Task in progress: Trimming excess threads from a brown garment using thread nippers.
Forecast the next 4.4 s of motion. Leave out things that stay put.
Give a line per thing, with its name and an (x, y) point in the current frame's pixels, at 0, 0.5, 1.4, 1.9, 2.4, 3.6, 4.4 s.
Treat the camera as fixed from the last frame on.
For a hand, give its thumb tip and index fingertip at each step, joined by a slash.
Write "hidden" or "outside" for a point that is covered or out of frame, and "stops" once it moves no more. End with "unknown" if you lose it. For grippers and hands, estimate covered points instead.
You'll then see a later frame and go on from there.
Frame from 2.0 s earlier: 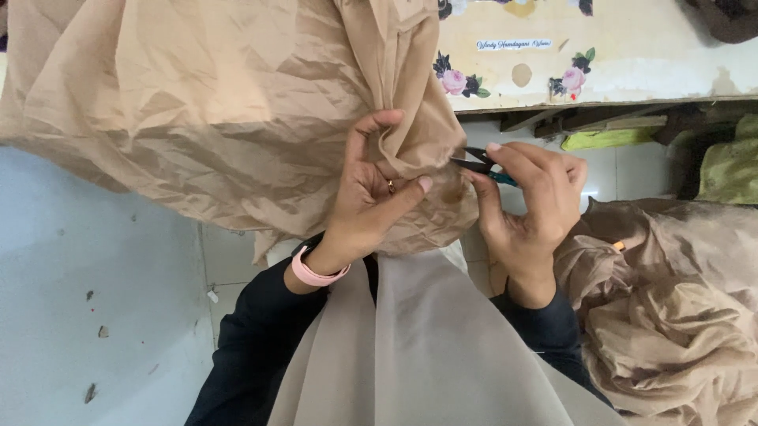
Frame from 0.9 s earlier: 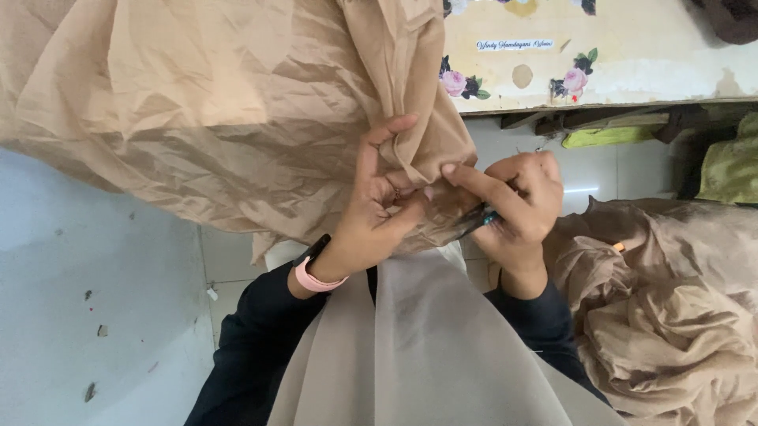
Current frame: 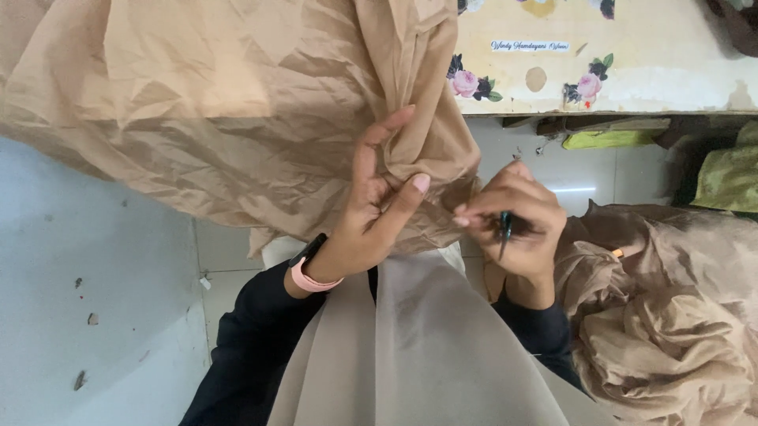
teal thread nippers: (505, 230) (485, 176) (476, 182) (517, 212) (484, 246) (459, 191) (506, 202)
left hand: (420, 186)/(400, 119) (421, 184)/(409, 119) (430, 185)/(423, 118) (421, 180)/(412, 116) (417, 178)/(374, 125) (428, 193)/(401, 145) (429, 192)/(399, 133)
right hand: (461, 219)/(463, 205) (472, 177)/(487, 157) (484, 177)/(484, 174) (466, 208)/(493, 182) (437, 238)/(455, 217) (482, 179)/(462, 179) (466, 202)/(491, 171)

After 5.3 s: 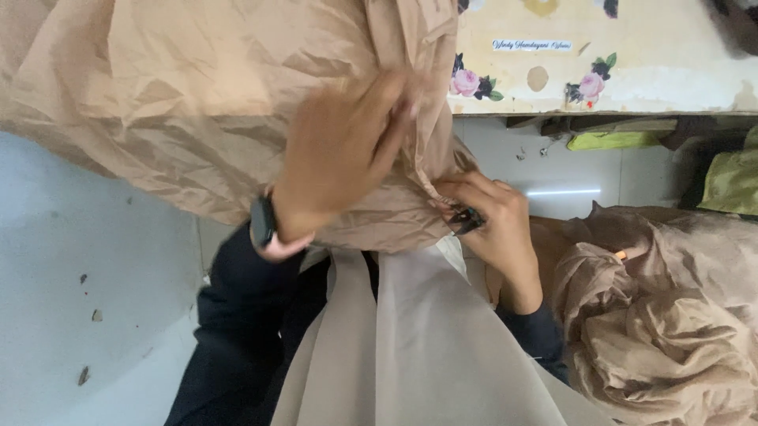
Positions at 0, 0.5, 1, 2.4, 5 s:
brown satin garment: (275, 95) (247, 43) (249, 22) (265, 43) (348, 43)
teal thread nippers: (467, 219) (487, 214) (517, 149) (567, 114) outside
left hand: (416, 107)/(415, 98) (462, 23)/outside (481, 17)/outside (484, 103)/(535, 70) outside
right hand: (442, 201)/(438, 195) (459, 204)/(461, 203) (493, 153)/(505, 123) (535, 106)/(573, 98) outside

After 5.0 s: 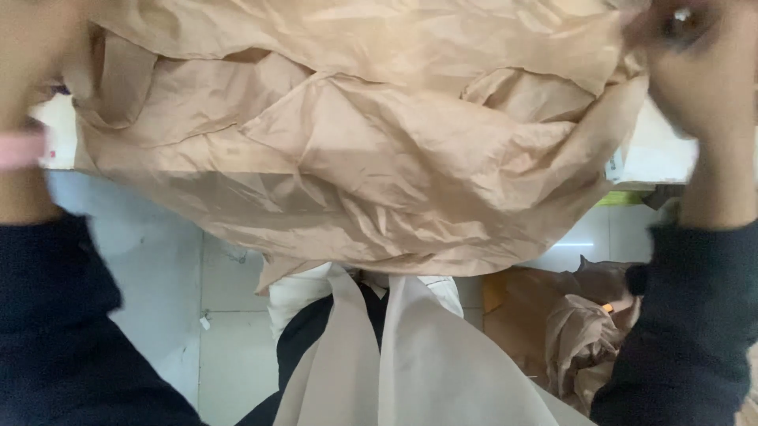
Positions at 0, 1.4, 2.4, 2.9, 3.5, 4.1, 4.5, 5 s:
brown satin garment: (361, 112) (340, 142) (351, 147) (355, 150) (407, 155) (413, 136) stops
teal thread nippers: (681, 24) (440, 228) (427, 228) (572, 191) (522, 205) (468, 220) (467, 256) (506, 256)
left hand: (256, 54)/(242, 18) (390, 175)/(391, 173) (271, 192)/(275, 193) (193, 187)/(163, 159) (348, 188)/(346, 166) (458, 171)/(435, 143) (478, 198)/(485, 195) (494, 201)/(495, 175)
right hand: (593, 71)/(592, 50) (415, 234)/(430, 207) (410, 229)/(426, 213) (556, 178)/(572, 162) (632, 181)/(634, 173) (481, 199)/(472, 190) (480, 217)/(474, 224) (505, 215)/(515, 211)

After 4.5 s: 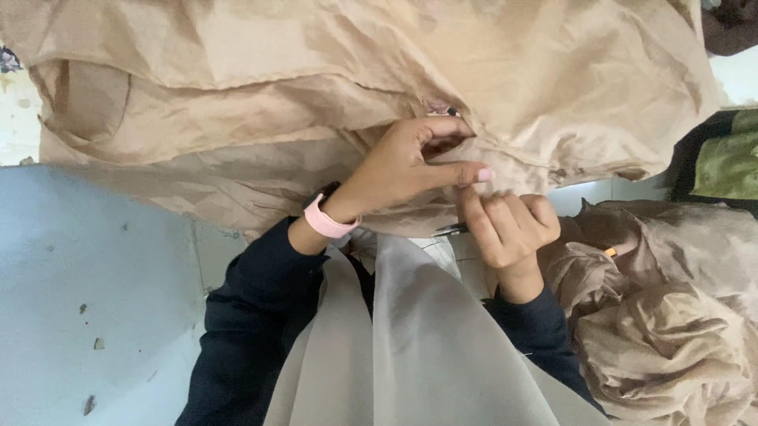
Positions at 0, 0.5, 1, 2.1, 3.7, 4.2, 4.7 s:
brown satin garment: (379, 95) (377, 99) (370, 98) (373, 104) (393, 110) (406, 105) (420, 100)
teal thread nippers: (455, 230) (499, 225) (492, 251) (477, 252) hidden hidden hidden
left hand: (464, 161)/(473, 154) (481, 165)/(482, 132) (479, 161)/(474, 126) (496, 168)/(492, 139) (243, 104)/(266, 107) unknown
right hand: (467, 184)/(461, 191) (497, 178)/(507, 173) (487, 200)/(486, 198) (475, 208)/(479, 197) unknown

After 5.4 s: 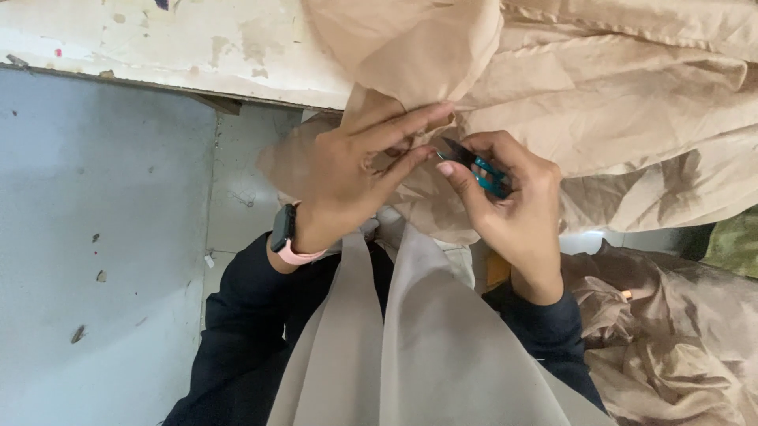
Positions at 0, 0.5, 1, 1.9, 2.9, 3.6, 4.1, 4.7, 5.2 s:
brown satin garment: (533, 101) (538, 105) (540, 100) (553, 101) (558, 103) (496, 101) (505, 75) (549, 90) (550, 87)
teal thread nippers: (476, 167) (482, 172) (519, 161) (512, 161) (513, 166) (522, 127) (499, 111) (503, 141) (479, 149)
left hand: (435, 147)/(446, 109) (439, 155)/(455, 117) (455, 161)/(446, 95) (469, 197)/(468, 103) (467, 223)/(478, 120) (300, 213)/(313, 212) outside (436, 132)/(436, 121) (443, 127)/(438, 102)
right hand: (444, 162)/(461, 160) (446, 158)/(459, 164) (472, 146)/(478, 145) (470, 153)/(488, 133) (479, 158)/(500, 149) (484, 116)/(520, 86) (467, 110)/(491, 83) (451, 111)/(453, 112) (447, 131)/(459, 125)

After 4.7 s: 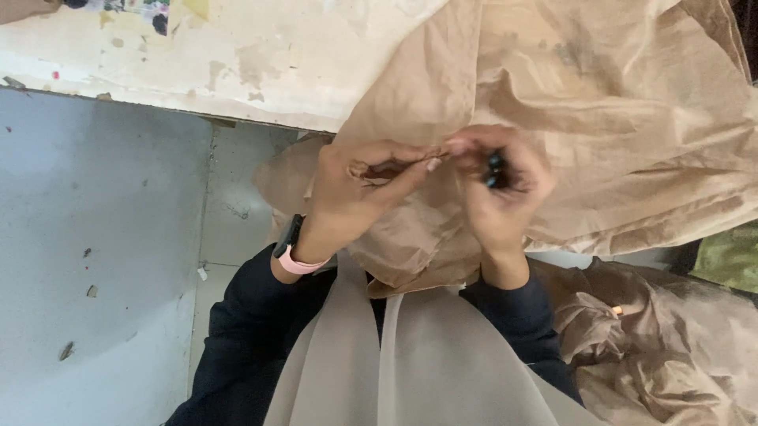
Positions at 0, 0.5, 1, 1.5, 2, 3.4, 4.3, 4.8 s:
brown satin garment: (539, 124) (539, 124) (541, 126) (541, 123) (541, 124) (397, 153) (405, 137) hidden
teal thread nippers: (495, 170) (472, 177) (474, 181) (481, 175) (481, 178) (617, 234) (694, 120) hidden
left hand: (430, 161)/(431, 151) (437, 157)/(432, 134) (441, 164)/(444, 148) (426, 157)/(438, 147) (431, 161)/(436, 142) unknown
right hand: (445, 140)/(447, 142) (442, 160)/(453, 153) (443, 164)/(452, 161) (444, 163)/(471, 153) (447, 163)/(466, 155) (574, 211)/(596, 195) (634, 117)/(654, 109) unknown

